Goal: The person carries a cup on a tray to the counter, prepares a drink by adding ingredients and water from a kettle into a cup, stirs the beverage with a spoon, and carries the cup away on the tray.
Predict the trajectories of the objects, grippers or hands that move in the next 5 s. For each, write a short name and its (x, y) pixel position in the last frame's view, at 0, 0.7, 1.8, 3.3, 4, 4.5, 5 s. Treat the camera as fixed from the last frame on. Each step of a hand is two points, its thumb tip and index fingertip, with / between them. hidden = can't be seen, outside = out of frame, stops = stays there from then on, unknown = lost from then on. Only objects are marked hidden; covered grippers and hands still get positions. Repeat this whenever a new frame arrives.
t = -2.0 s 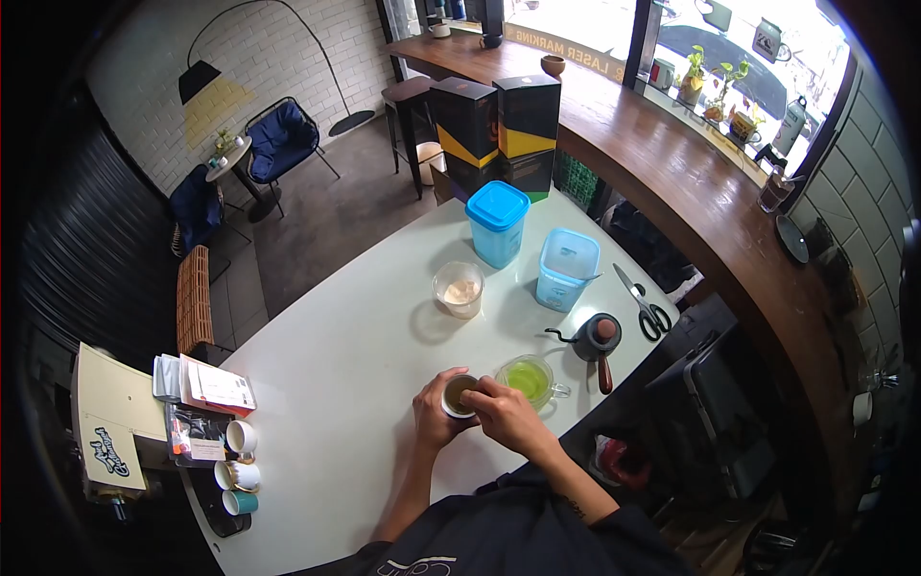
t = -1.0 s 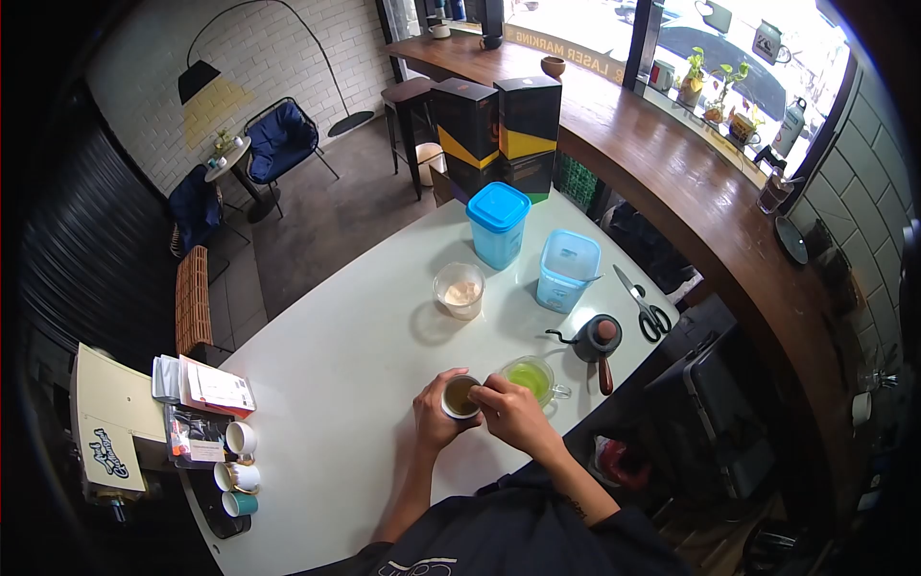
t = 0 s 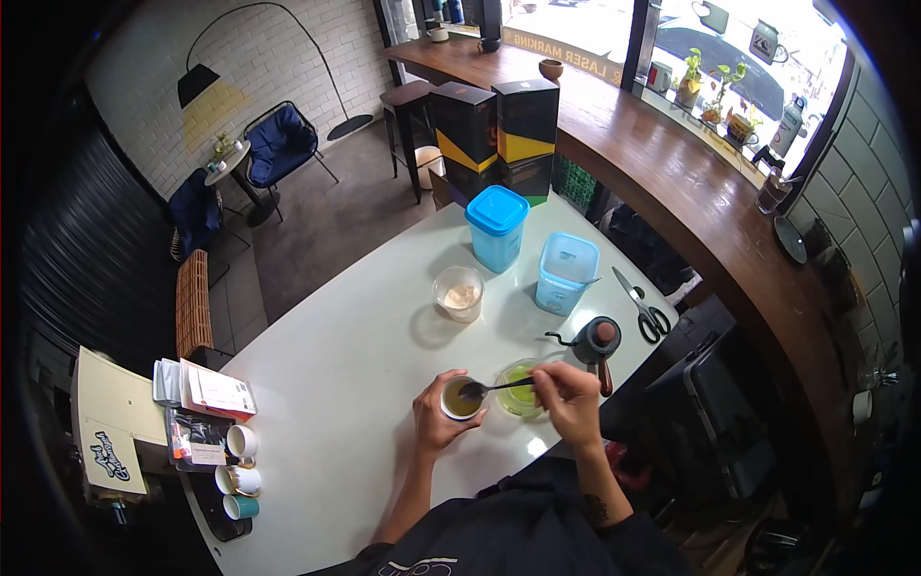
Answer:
metal spoon: (497, 386) (559, 374) (548, 377) (535, 385) stops
right hand: (536, 375)/(530, 372) (585, 362)/(585, 363) (569, 365)/(569, 365) (560, 383)/(562, 367) (501, 436)/(509, 415) (445, 446)/(465, 386) (441, 444)/(439, 384)

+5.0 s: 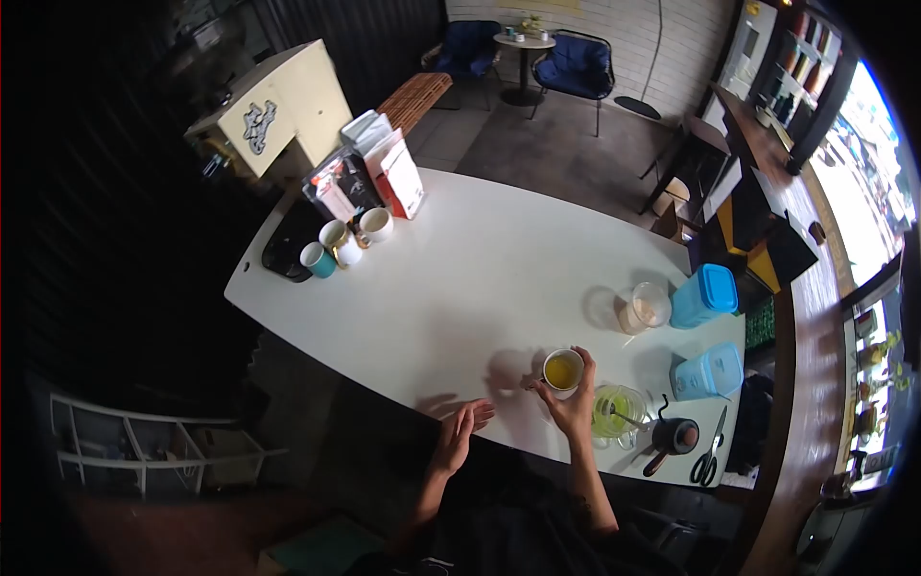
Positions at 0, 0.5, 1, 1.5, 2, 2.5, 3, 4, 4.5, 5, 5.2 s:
white cup with gold handle: (561, 372) (541, 365) (333, 470) (291, 564) outside outside outside (290, 559) (239, 453) (183, 342) (183, 304)
round dark brown tray: hidden outside outside outside outside outside outside (287, 559) (239, 454) (184, 344) (184, 307)
left hand: (470, 407)/(486, 400) (389, 446)/(404, 430) (294, 524)/(309, 509) outside outside outside outside outside (232, 492)/(244, 493) (165, 369)/(172, 371) (164, 327)/(171, 334)
right hand: (535, 384)/(581, 348) (508, 394)/(531, 357) (313, 512)/(294, 481) outside outside outside outside (262, 512)/(263, 510) (239, 402)/(239, 399) (204, 302)/(206, 297) (203, 270)/(208, 265)

